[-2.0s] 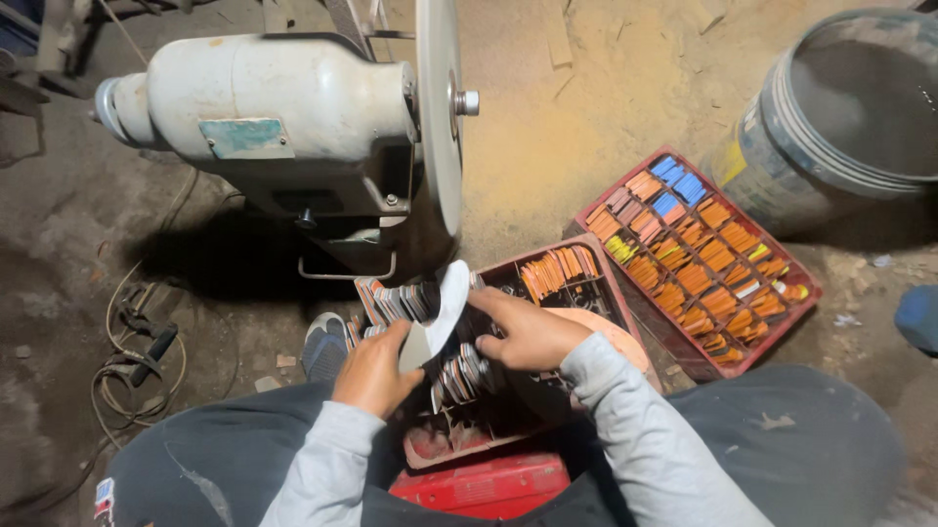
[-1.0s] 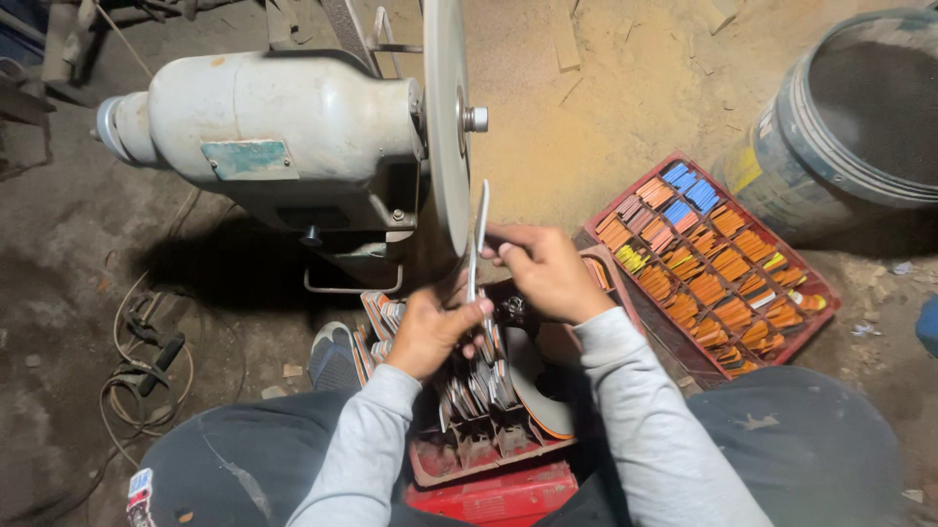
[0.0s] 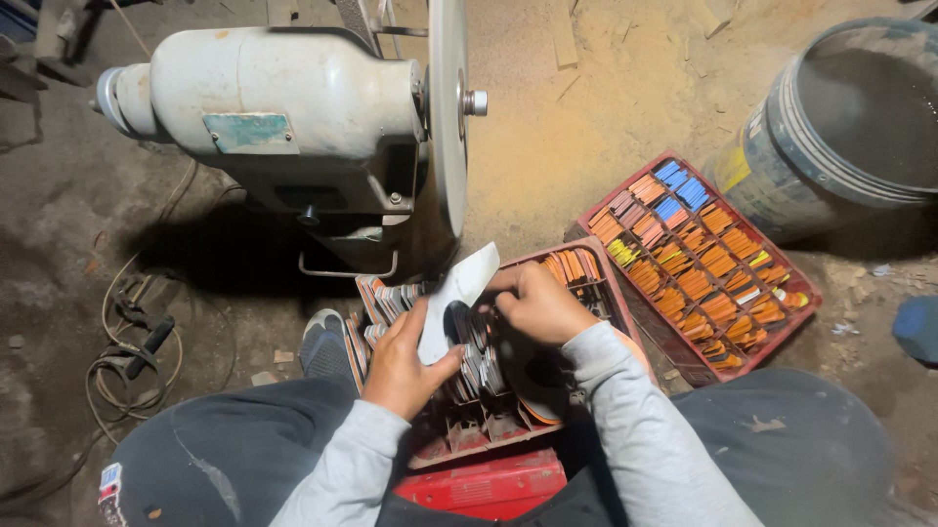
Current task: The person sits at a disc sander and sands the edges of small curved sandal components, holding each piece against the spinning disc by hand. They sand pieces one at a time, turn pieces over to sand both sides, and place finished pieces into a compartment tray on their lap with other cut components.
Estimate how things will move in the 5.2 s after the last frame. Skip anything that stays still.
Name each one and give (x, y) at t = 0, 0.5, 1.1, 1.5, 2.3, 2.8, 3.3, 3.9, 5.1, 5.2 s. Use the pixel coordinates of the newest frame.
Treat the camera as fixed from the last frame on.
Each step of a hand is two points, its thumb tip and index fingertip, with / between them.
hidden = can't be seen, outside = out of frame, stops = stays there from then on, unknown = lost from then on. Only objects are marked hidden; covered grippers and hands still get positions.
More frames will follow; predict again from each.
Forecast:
gray curved sandal piece: (448, 293) (464, 217) (461, 261) (420, 297) (464, 209) (451, 288) (482, 303) (578, 326) (573, 334) (574, 333)
left hand: (460, 350)/(426, 298) (469, 260)/(477, 248) (463, 322)/(475, 305) (412, 353)/(394, 292) (470, 258)/(480, 249) (450, 350)/(416, 296) (484, 363)/(461, 305) (521, 379)/(510, 348) (508, 380)/(494, 356) (508, 380)/(494, 355)
right hand: (503, 299)/(475, 294) (493, 220)/(469, 191) (486, 272)/(463, 247) (484, 319)/(457, 306) (495, 218)/(467, 181) (496, 302)/(480, 299) (510, 313)/(493, 292) (590, 316)/(579, 301) (604, 346)/(598, 314) (605, 346)/(596, 313)

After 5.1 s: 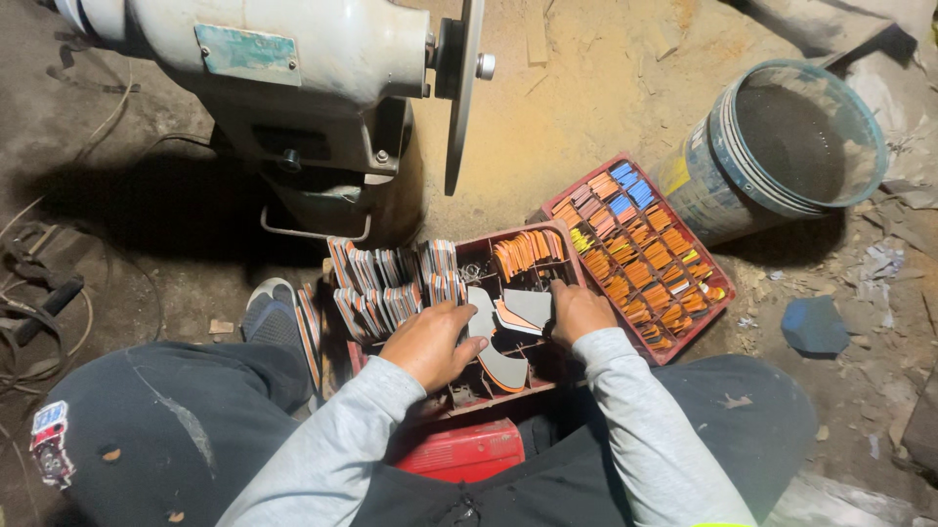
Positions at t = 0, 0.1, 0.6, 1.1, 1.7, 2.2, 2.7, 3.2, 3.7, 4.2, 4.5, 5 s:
gray curved sandal piece: (536, 307) (537, 307) (537, 309) (574, 314) stops
gray curved sandal piece: (491, 353) (491, 353) (491, 353) (486, 337) (485, 351) (486, 239) (472, 204) (449, 182) (474, 261) (453, 331) (451, 333) (431, 340)
left hand: (483, 342)/(468, 320) (483, 341)/(468, 319) (486, 345)/(471, 325) (485, 341)/(469, 321) (472, 329)/(463, 306) (483, 309)/(465, 262) (471, 275)/(463, 244) (454, 245)/(456, 225) (487, 342)/(464, 312) (450, 354)/(436, 353) (446, 355)/(431, 361) (427, 356)/(418, 361)
right hand: (562, 320)/(558, 292) (563, 320)/(556, 291) (561, 326)/(552, 294) (513, 359)/(522, 331) (506, 402)/(503, 369) (486, 288)/(497, 255) (492, 228)/(482, 195) (472, 198)/(459, 159) (472, 268)/(468, 259) (454, 335)/(466, 328) (454, 339)/(475, 333) (438, 348)/(454, 344)

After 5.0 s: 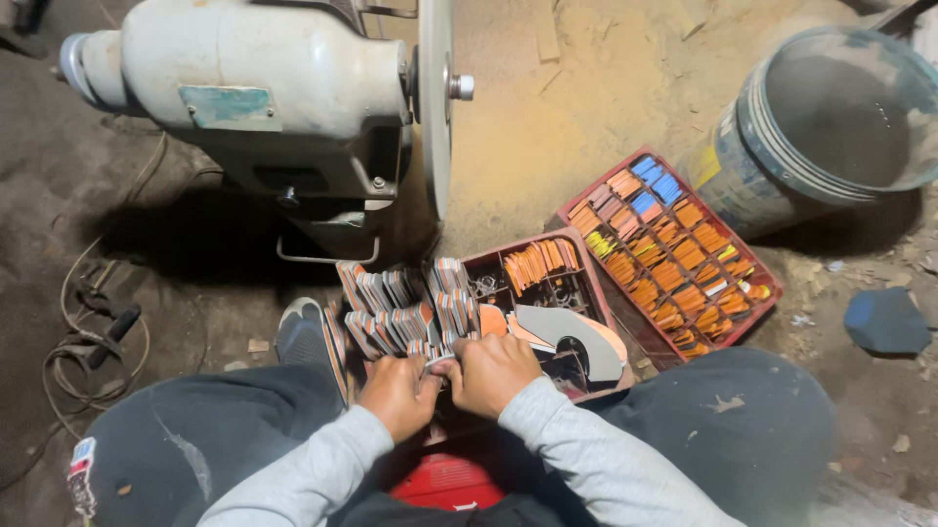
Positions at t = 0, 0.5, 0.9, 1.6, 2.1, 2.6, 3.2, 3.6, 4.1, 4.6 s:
gray curved sandal piece: (441, 362) (447, 347) (447, 349) (448, 317) (473, 246) (448, 214) (459, 249) (446, 195) (451, 267) (448, 196)
left hand: (437, 378)/(429, 383) (456, 367)/(448, 363) (452, 370)/(441, 378) (454, 339)/(441, 342) (482, 313)/(472, 280) (459, 277)/(449, 246) (466, 312)/(456, 278) (452, 258)/(454, 247) (437, 321)/(427, 281) (455, 254)/(455, 243)
right hand: (445, 371)/(463, 365) (461, 354)/(469, 338) (459, 355)/(470, 349) (466, 313)/(463, 316) (489, 233)/(479, 218) (469, 223)/(450, 182) (489, 252)/(464, 218) (467, 210)/(451, 160) (485, 278)/(458, 265) (463, 216)/(450, 169)

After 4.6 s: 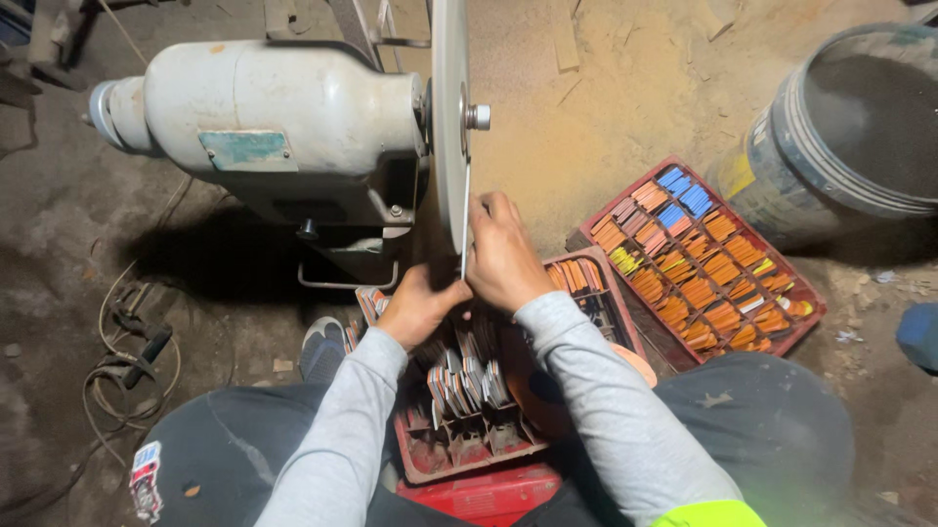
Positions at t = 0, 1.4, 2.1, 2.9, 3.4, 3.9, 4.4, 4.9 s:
gray curved sandal piece: (466, 222) (466, 229) (474, 226) (463, 300) (480, 239) (488, 301) (489, 280) (467, 227)
left hand: (474, 282)/(474, 269) (469, 294)/(471, 278) (476, 295)/(477, 275) (428, 358)/(427, 317) (484, 317)/(473, 280) (511, 391)/(495, 361) (503, 341)/(483, 289) (481, 276)/(480, 259)
right hand: (481, 244)/(467, 196) (480, 251)/(469, 200) (489, 265)/(471, 213) (501, 335)/(470, 312) (505, 269)/(477, 231) (504, 343)/(491, 301) (539, 248)/(513, 252) (504, 240)/(469, 201)

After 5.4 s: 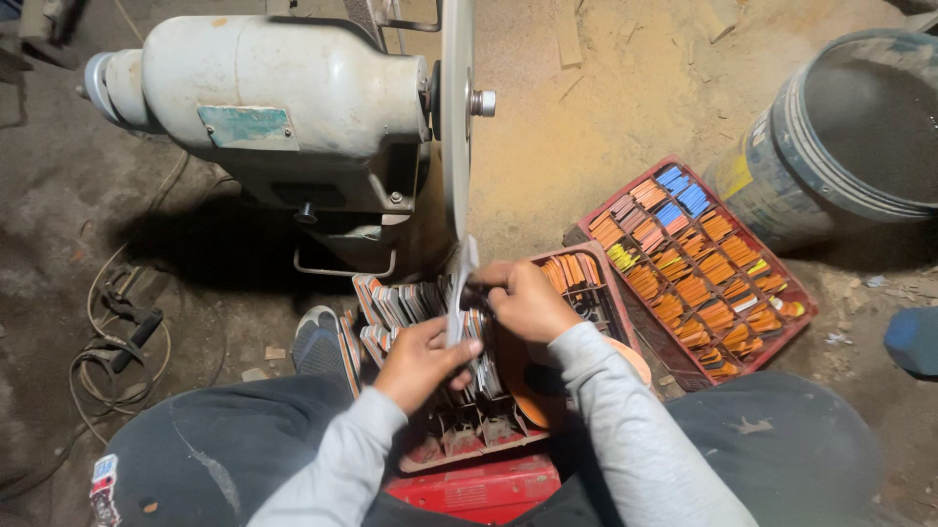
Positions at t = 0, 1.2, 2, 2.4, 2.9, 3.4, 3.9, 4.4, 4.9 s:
gray curved sandal piece: (459, 288) (455, 284) (462, 275) (450, 294) (464, 218) (461, 272) (434, 298) (501, 331) (601, 346)
orange curved sandal piece: (517, 384) (517, 384) (517, 384) (517, 384) (517, 384) (517, 384) (517, 384) (517, 384) (516, 359)
left hand: (476, 343)/(467, 317) (471, 342)/(444, 310) (474, 329)/(485, 318) (455, 345)/(423, 299) (480, 270)/(481, 253) (472, 321)/(484, 309) (415, 343)/(400, 286) (469, 358)/(479, 300) (538, 408)/(538, 395)
right hand: (497, 290)/(470, 278) (496, 288)/(476, 291) (490, 272)/(470, 256) (501, 289)/(481, 281) (500, 224)/(474, 191) (493, 270)/(470, 246) (513, 312)/(487, 308) (531, 320)/(520, 309) (626, 343)/(622, 335)

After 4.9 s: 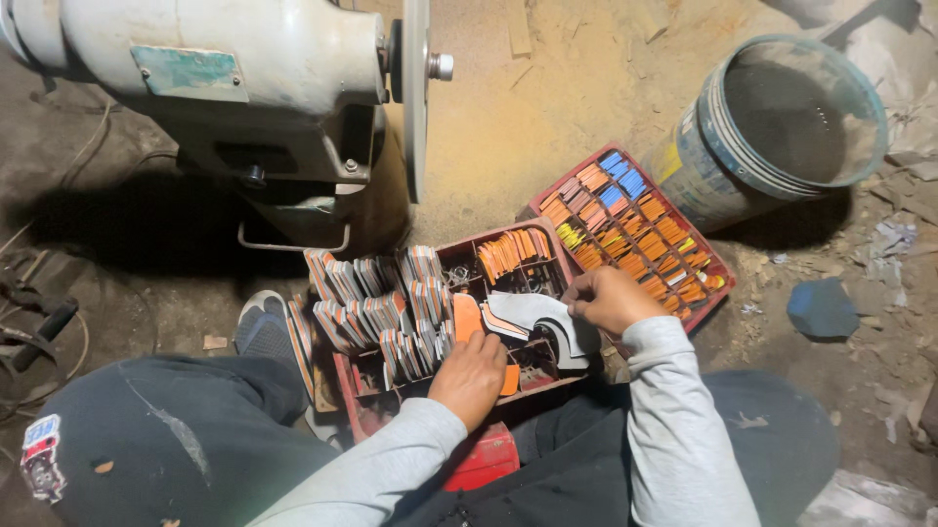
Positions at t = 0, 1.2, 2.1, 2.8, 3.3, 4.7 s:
orange curved sandal piece: (471, 329) (510, 302) (421, 189) (426, 198) (414, 236) (422, 190)
left hand: (492, 375)/(492, 363) (498, 335)/(475, 271) (435, 244)/(437, 241) (440, 261)/(439, 248) (422, 304)/(431, 285) (437, 249)/(434, 248)
right hand: (573, 310)/(570, 304) (517, 264)/(524, 259) (445, 207)/(425, 164) (451, 205)/(433, 166) (437, 250)/(423, 200) (450, 209)/(428, 160)

